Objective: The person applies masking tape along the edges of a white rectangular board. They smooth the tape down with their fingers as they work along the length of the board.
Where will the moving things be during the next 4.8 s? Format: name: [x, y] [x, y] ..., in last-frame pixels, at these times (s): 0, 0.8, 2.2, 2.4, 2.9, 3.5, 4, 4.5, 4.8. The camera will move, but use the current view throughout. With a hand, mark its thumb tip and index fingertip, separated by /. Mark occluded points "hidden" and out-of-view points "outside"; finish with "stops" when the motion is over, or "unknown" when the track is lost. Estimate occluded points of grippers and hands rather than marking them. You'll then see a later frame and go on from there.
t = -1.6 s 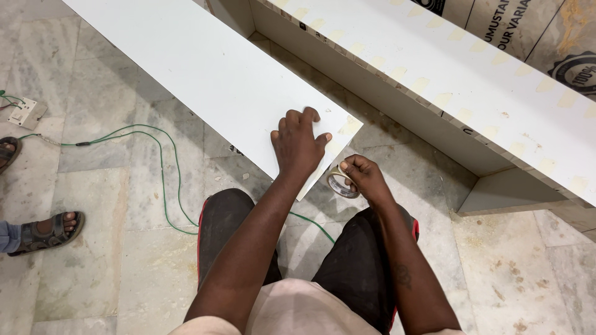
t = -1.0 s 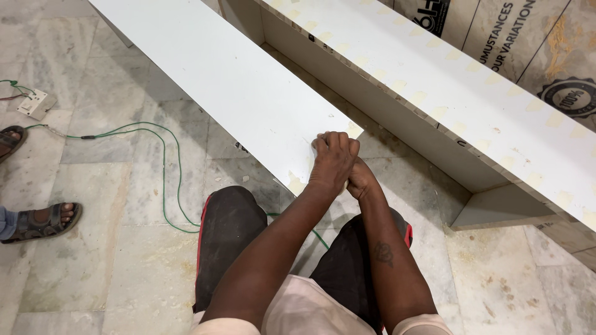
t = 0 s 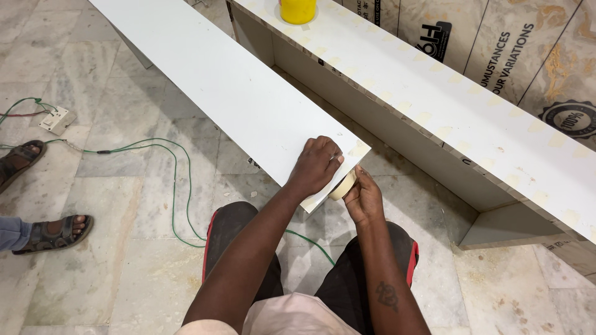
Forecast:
roll of masking tape: [343, 186] [338, 198] [446, 204] [347, 118] [319, 87] [286, 84] [207, 45] [174, 27] [175, 26]
left hand: [342, 159]/[337, 156] [336, 163]/[324, 129] [299, 129]/[304, 94] [254, 96]/[252, 62] [286, 132]/[290, 104] [228, 88]/[221, 60] [185, 68]/[180, 41] [137, 79]/[141, 48] [104, 47]/[93, 29]
right hand: [360, 166]/[352, 162] [339, 173]/[338, 167] [429, 204]/[451, 203] [327, 128]/[335, 115] [300, 88]/[317, 76] [268, 100]/[275, 77] [195, 61]/[197, 40] [165, 41]/[167, 23] [166, 38]/[167, 22]

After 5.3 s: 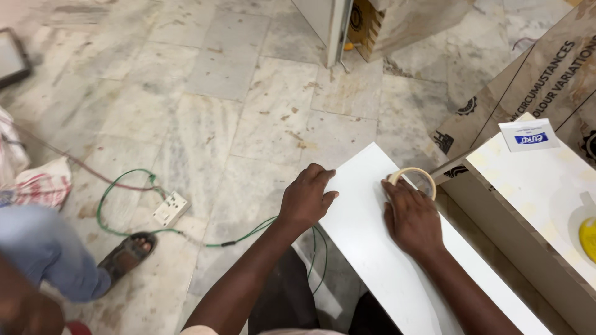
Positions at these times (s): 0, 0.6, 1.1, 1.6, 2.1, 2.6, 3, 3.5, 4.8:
roll of masking tape: [412, 186] [385, 183] [387, 192] [390, 166] [399, 169] [433, 246] [468, 290] outside [310, 267]
left hand: [336, 196]/[331, 173] [355, 171]/[363, 151] [354, 176]/[363, 161] [314, 197]/[319, 196] [306, 211]/[308, 205] [326, 212]/[315, 197] [354, 254]/[345, 244] outside [319, 250]/[313, 247]
right hand: [387, 204]/[387, 182] [364, 207]/[361, 184] [365, 211]/[363, 194] [373, 184]/[368, 171] [384, 187]/[378, 170] [400, 262]/[410, 236] [408, 305]/[440, 274] outside [300, 276]/[328, 240]

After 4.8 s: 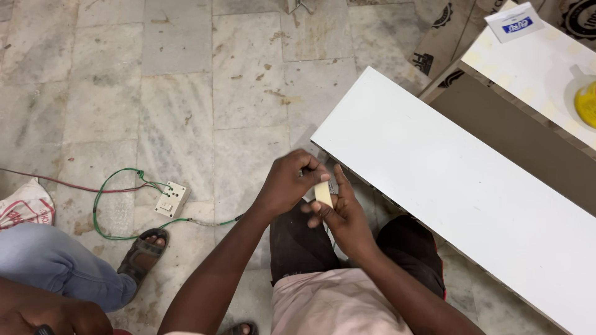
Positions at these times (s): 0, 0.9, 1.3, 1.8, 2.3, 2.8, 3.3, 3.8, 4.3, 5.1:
roll of masking tape: [323, 195] [289, 183] [298, 171] [305, 169] [312, 171] [300, 173] [283, 223] [292, 216] [313, 202] [323, 173]
left hand: [328, 175]/[322, 175] [333, 135]/[327, 129] [337, 129]/[341, 97] [313, 151]/[330, 125] [319, 141]/[329, 127] [323, 139]/[324, 130] [325, 129]/[322, 126] [310, 131]/[315, 121] [315, 179]/[310, 167] [331, 190]/[318, 170]
right hand: [316, 203]/[333, 168] [300, 159]/[297, 167] [304, 153]/[299, 158] [311, 152]/[305, 150] [320, 158]/[316, 157] [326, 160]/[315, 155] [292, 199]/[285, 209] [289, 201]/[283, 200] [308, 196]/[308, 178] [324, 172]/[325, 161]

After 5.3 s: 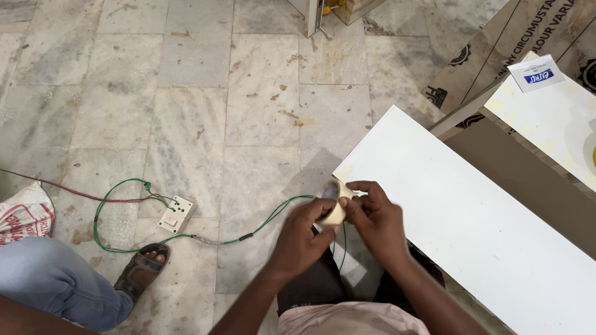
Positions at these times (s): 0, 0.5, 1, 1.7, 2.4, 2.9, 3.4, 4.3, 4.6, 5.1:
roll of masking tape: [332, 203] [284, 140] [328, 148] [326, 148] [327, 151] [317, 149] [322, 162] [321, 176] [325, 178] [331, 190]
left hand: [337, 226]/[334, 208] [294, 142]/[292, 138] [339, 157]/[335, 154] [334, 163]/[325, 154] [331, 166]/[326, 154] [329, 164]/[324, 157] [327, 163]/[330, 159] [322, 163]/[330, 159] [335, 184]/[335, 164] [339, 183]/[336, 173]
right hand: [344, 204]/[350, 190] [375, 168]/[378, 177] [350, 155]/[348, 166] [355, 176]/[360, 189] [365, 182]/[381, 179] [346, 212]/[353, 175] [347, 209]/[352, 171] [352, 203]/[352, 171] stops

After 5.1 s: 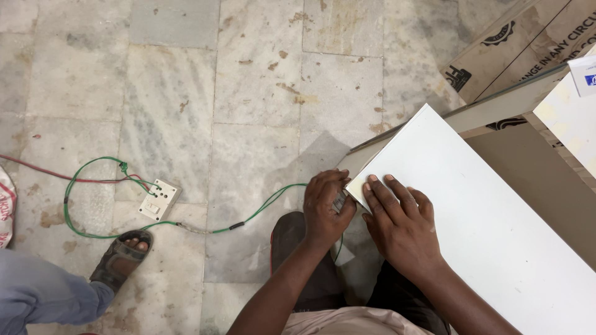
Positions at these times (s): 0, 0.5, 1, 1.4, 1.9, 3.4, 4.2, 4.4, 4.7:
roll of masking tape: [341, 202] [352, 210] [365, 216] [353, 219] [346, 215] [325, 241] [418, 185] [384, 196] [401, 183]
left hand: [350, 194]/[348, 183] [360, 205]/[355, 193] [362, 206]/[354, 194] [358, 210]/[352, 196] [352, 195]/[350, 191] [353, 195]/[356, 192] [358, 197]/[357, 197] [359, 200]/[354, 200] [373, 218]/[372, 215]
right hand: [366, 218]/[367, 186] [369, 211]/[371, 183] [366, 251]/[380, 230] [371, 205]/[366, 193] [359, 199]/[358, 191] [336, 216]/[328, 215] [459, 164]/[435, 158] [424, 178]/[405, 172] [439, 168]/[423, 162]

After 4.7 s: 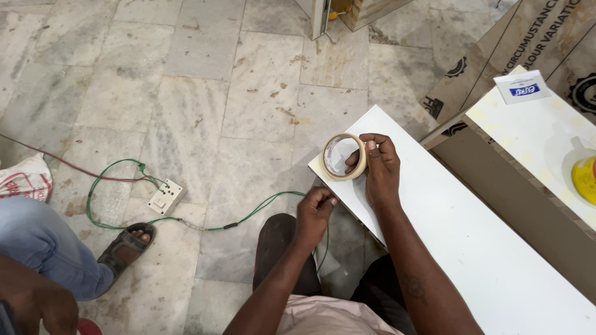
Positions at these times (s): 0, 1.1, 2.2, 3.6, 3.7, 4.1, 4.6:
roll of masking tape: [345, 156] [344, 158] [436, 213] [551, 301] outside outside outside
left hand: [335, 199]/[334, 196] [317, 163]/[325, 170] [316, 163]/[310, 158] [504, 305]/[511, 264] [511, 309]/[519, 264] outside outside
right hand: [370, 141]/[361, 139] [371, 142]/[361, 140] [478, 210]/[464, 204] outside/[584, 286] outside outside outside

